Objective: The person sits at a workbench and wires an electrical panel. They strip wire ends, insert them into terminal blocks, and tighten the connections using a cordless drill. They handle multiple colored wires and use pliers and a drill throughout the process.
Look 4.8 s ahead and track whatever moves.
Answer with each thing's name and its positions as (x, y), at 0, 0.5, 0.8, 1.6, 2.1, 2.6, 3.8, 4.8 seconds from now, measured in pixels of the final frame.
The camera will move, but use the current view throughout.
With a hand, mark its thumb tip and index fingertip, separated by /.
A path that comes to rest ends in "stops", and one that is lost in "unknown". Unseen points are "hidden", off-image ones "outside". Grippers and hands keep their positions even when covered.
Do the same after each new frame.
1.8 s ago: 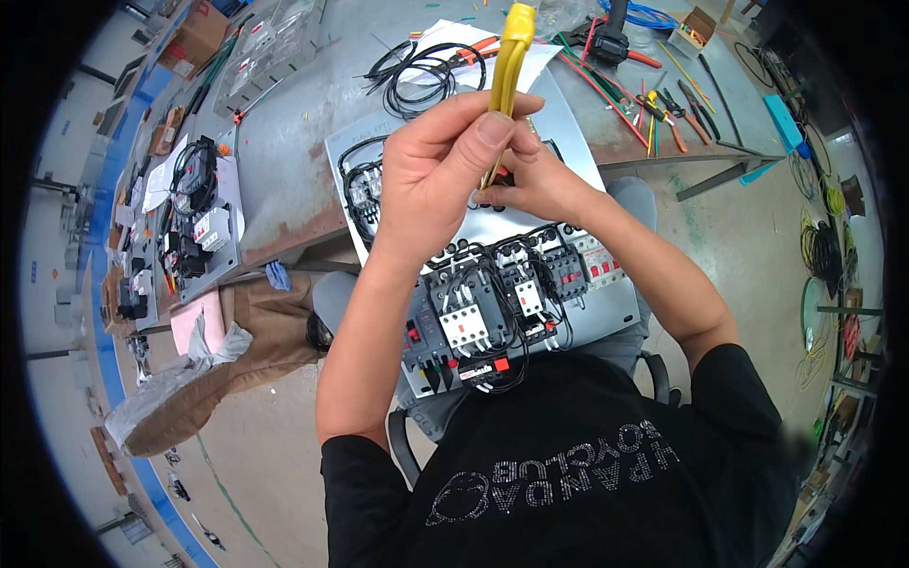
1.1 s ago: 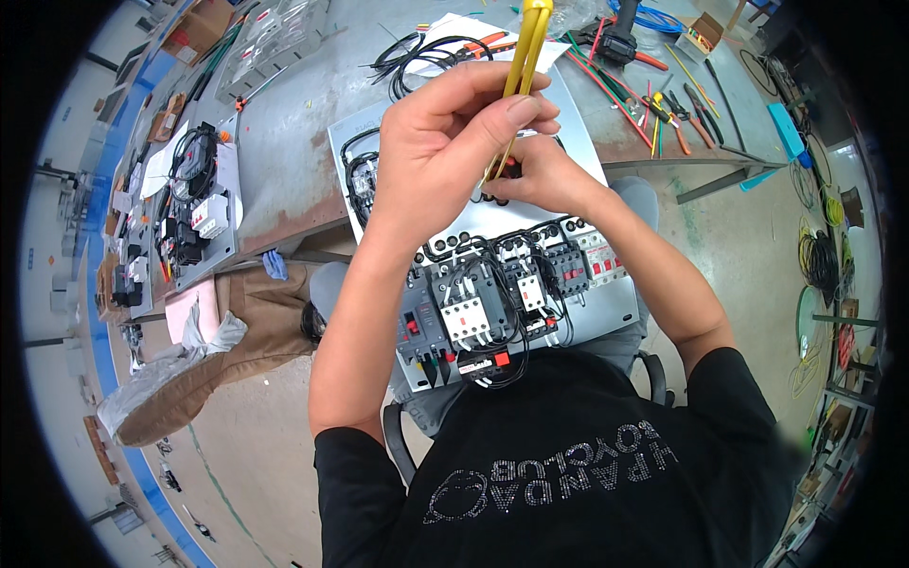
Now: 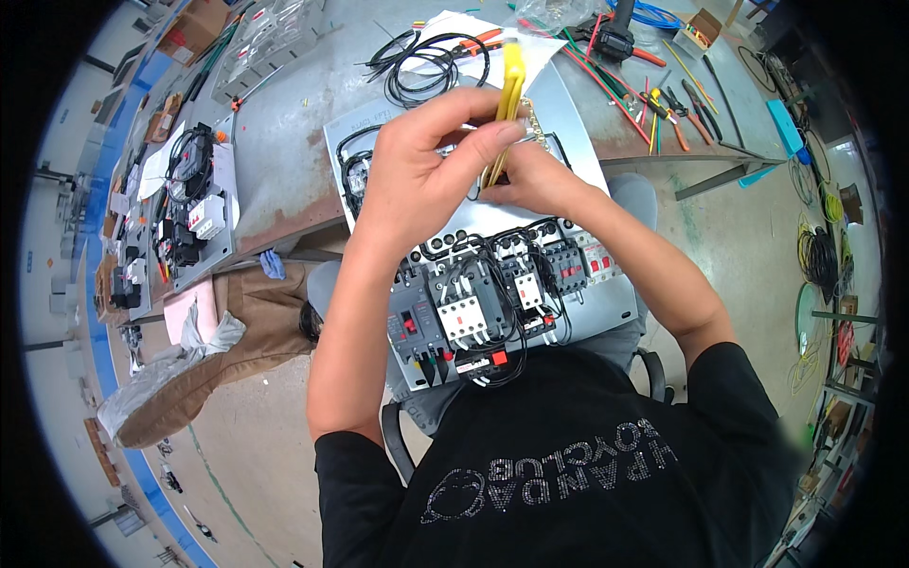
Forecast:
yellow wire bundle with sleeved end: (507, 106) (491, 111) (482, 114) (476, 110) (481, 162) (491, 184) (484, 188) hidden
red and black handled pliers: (568, 130) (613, 109) (607, 94) (602, 104) stops
blue and black cordless drill: (619, 23) (619, 23) (619, 23) (619, 23) (619, 23) (619, 23) (619, 23) outside
left hand: (506, 134)/(510, 115) (497, 147)/(500, 131) (492, 163)/(490, 145) (486, 188)/(482, 173) (469, 196)/(472, 182) (487, 192)/(489, 190) (485, 189)/(478, 197) (506, 190)/(486, 206)
right hand: (489, 197)/(491, 178) (591, 116)/(598, 121) (595, 101)/(608, 96) (483, 141)/(491, 126) (491, 190)/(488, 172) (493, 218)/(496, 204) (492, 190)/(495, 198) outside

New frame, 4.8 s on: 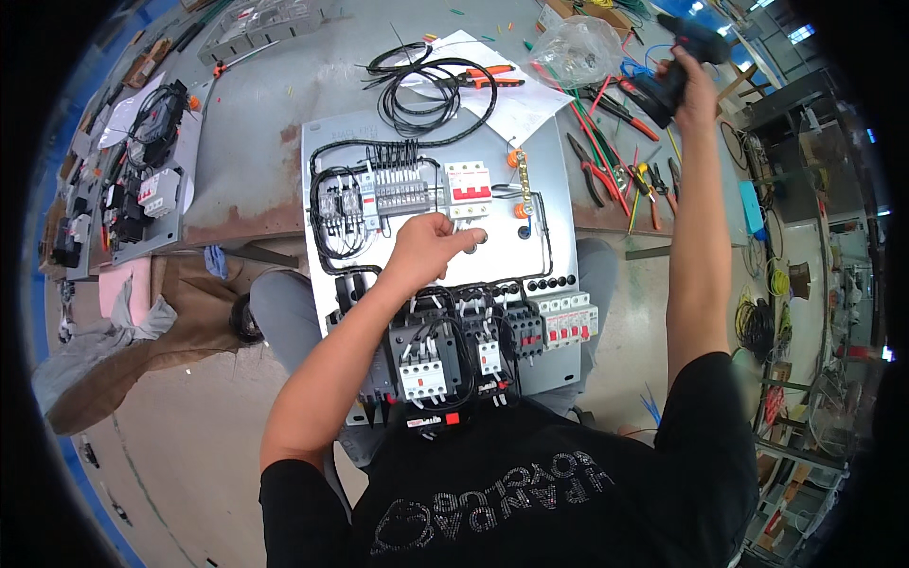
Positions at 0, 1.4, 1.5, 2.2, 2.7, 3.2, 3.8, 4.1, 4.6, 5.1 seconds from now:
blue and black cordless drill: (682, 65) (548, 186) (546, 190) (542, 203) (548, 206) (559, 203) (539, 178) (540, 181) (544, 181) (516, 160)
left hand: (481, 238)/(456, 249) (480, 226)/(464, 243) (480, 226)/(463, 244) (474, 231)/(461, 245) (442, 252)/(429, 249) (476, 252)/(455, 231) (460, 226)/(447, 245) (443, 221)/(444, 242) (442, 217)/(441, 233) (451, 221)/(445, 239)
right hand: (679, 57)/(673, 59) (552, 225)/(548, 180) (549, 227)/(544, 180) (548, 234)/(531, 194) (551, 231)/(540, 196) (565, 241)/(557, 214) (540, 228)/(544, 198) (548, 229)/(545, 199) (555, 232)/(552, 205) (540, 221)/(534, 186)

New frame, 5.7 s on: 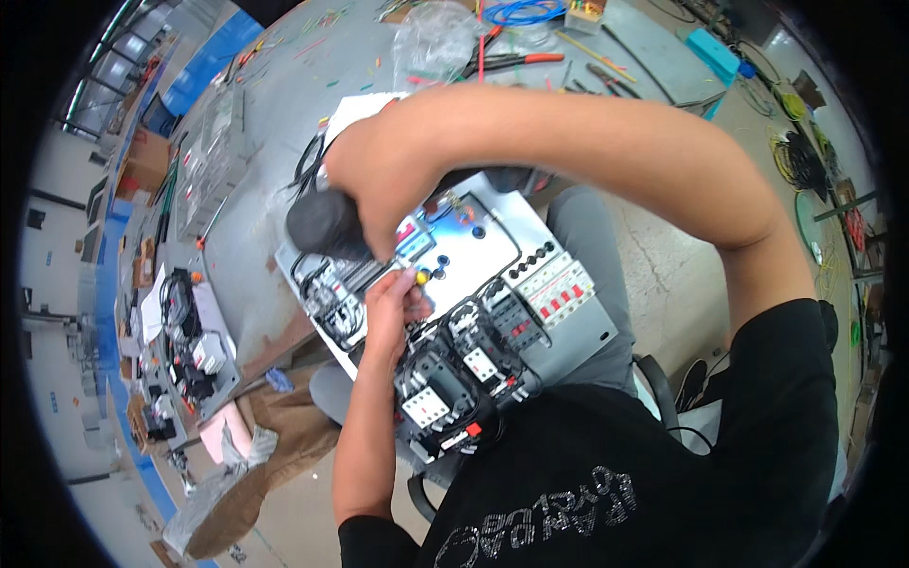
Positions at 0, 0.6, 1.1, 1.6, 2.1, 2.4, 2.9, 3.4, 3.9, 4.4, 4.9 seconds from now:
blue and black cordless drill: (338, 220) (532, 10) (521, 40) (511, 74) stops
right hand: (396, 248)/(394, 214) (508, 7)/outside (508, 42)/(510, 38) (427, 270)/(434, 266) stops

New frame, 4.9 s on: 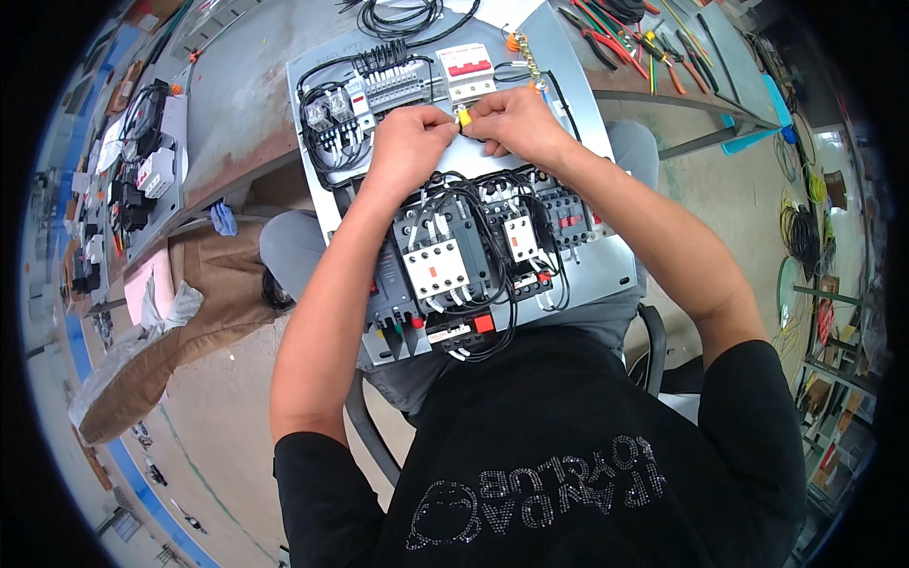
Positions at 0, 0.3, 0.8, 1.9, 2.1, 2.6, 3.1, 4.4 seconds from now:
blue and black cordless drill: (625, 9) (625, 9) (625, 9) (625, 9) (625, 9) (625, 9) (625, 9) outside
left hand: (451, 128)/(449, 129) (456, 124)/(456, 127) (458, 122)/(461, 117) (465, 130)/(461, 117) (467, 125)/(465, 119) (456, 122)/(453, 120) (458, 125)/(455, 124) (475, 120)/(468, 118)
right hand: (468, 130)/(471, 128) (467, 127)/(469, 127) (468, 127)/(471, 126) (471, 126)/(472, 124) (478, 125)/(472, 125) (473, 126)/(475, 135) (502, 102)/(504, 109) (594, 36)/(573, 4)

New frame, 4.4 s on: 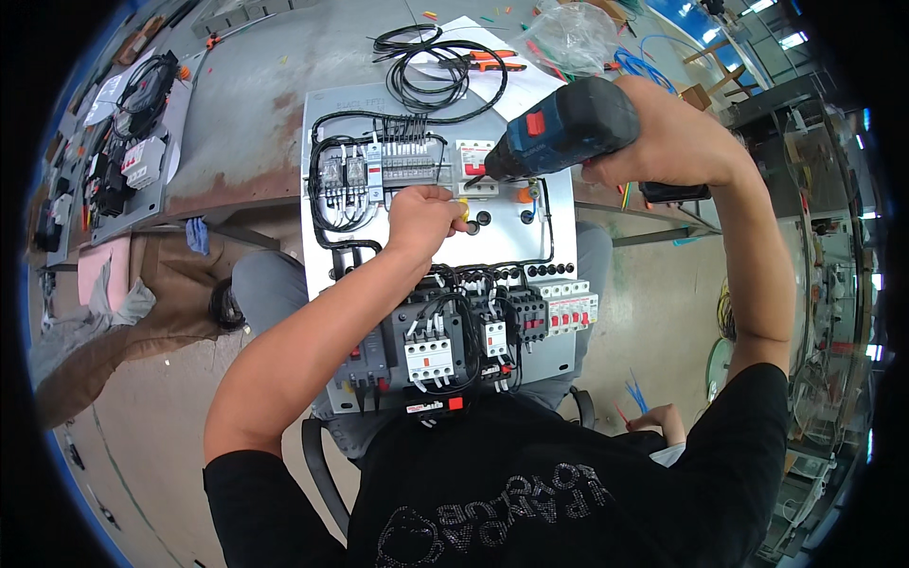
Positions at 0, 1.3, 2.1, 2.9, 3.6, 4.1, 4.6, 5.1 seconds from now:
blue and black cordless drill: (589, 131) (521, 149) (480, 135) (505, 132) (486, 115) (630, 91) (675, 197) (667, 203)
left hand: (465, 206)/(458, 201) (461, 206)/(459, 206) (450, 201)/(446, 197) (451, 203)/(450, 201) (454, 213)/(447, 212) (462, 211)/(450, 219) (447, 200)/(446, 210) (449, 203)/(447, 212)
right hand: (601, 179)/(592, 140) (570, 193)/(567, 163) (550, 188)/(539, 160) (563, 188)/(553, 158) (549, 183)/(545, 148) (657, 149)/(646, 94) (681, 169)/(681, 167) (681, 177)/(670, 166)

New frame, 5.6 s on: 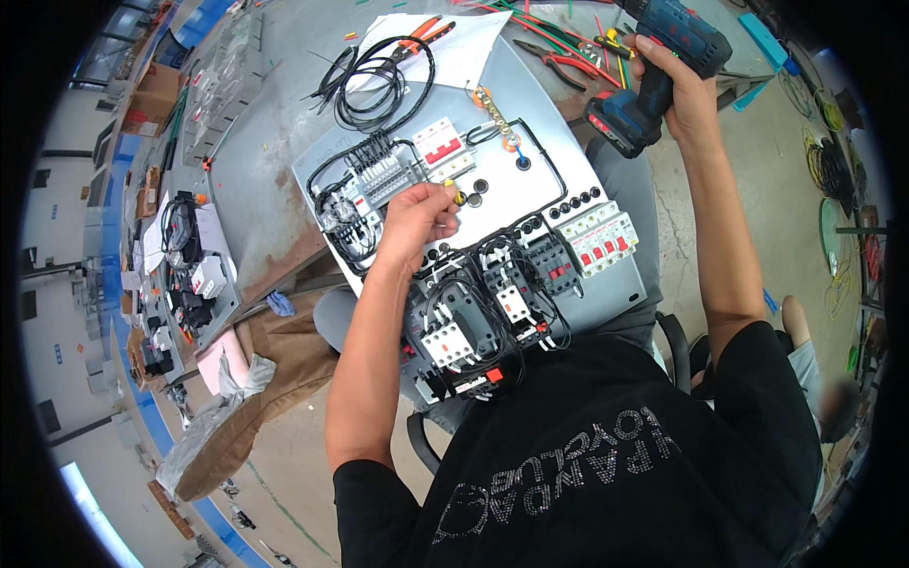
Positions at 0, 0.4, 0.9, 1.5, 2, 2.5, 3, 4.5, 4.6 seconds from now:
blue and black cordless drill: (658, 74) (651, 76) (655, 75) (663, 83) (665, 80) (688, 47) outside outside outside
right hand: (644, 38)/(633, 31) (637, 45)/(630, 36) (643, 44)/(635, 35) (655, 48)/(645, 41) (658, 50)/(658, 49) (676, 18)/(678, 10) outside outside outside

